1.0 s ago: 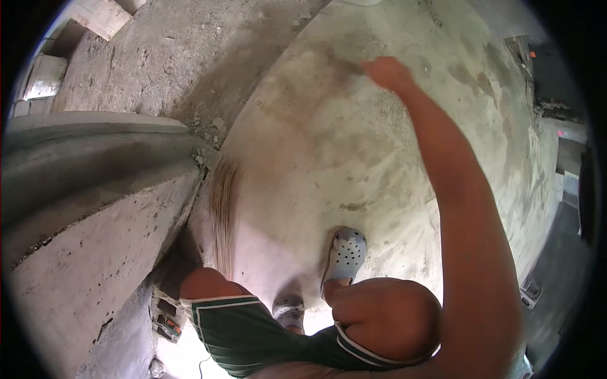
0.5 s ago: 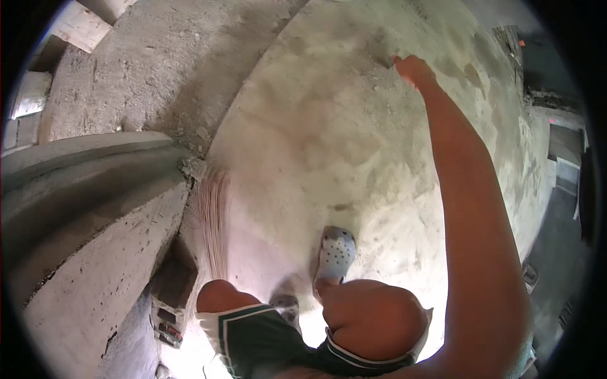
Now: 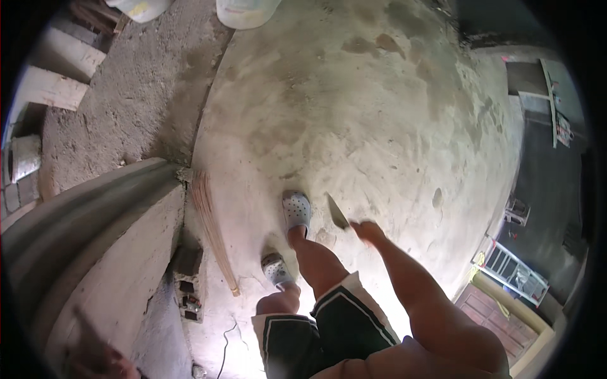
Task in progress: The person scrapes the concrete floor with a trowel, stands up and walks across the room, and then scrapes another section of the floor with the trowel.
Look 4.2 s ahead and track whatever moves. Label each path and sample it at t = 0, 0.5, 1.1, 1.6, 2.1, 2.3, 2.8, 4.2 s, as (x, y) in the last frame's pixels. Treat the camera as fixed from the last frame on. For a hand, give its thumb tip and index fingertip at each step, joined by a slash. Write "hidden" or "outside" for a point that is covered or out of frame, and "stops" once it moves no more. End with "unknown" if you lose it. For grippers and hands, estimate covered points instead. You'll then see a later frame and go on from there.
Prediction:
pointed metal trowel: (339, 215) (399, 351) (392, 374) outside (383, 368) (408, 361) (403, 362) (486, 238)
left hand: (99, 343)/(72, 371) outside/(290, 363) outside outside outside outside outside (100, 40)/(103, 55)
right hand: (349, 222)/(359, 233) (402, 357)/(398, 365) outside outside (380, 373)/(375, 376) (403, 369)/(398, 369) (403, 365)/(401, 372) (482, 249)/(478, 267)

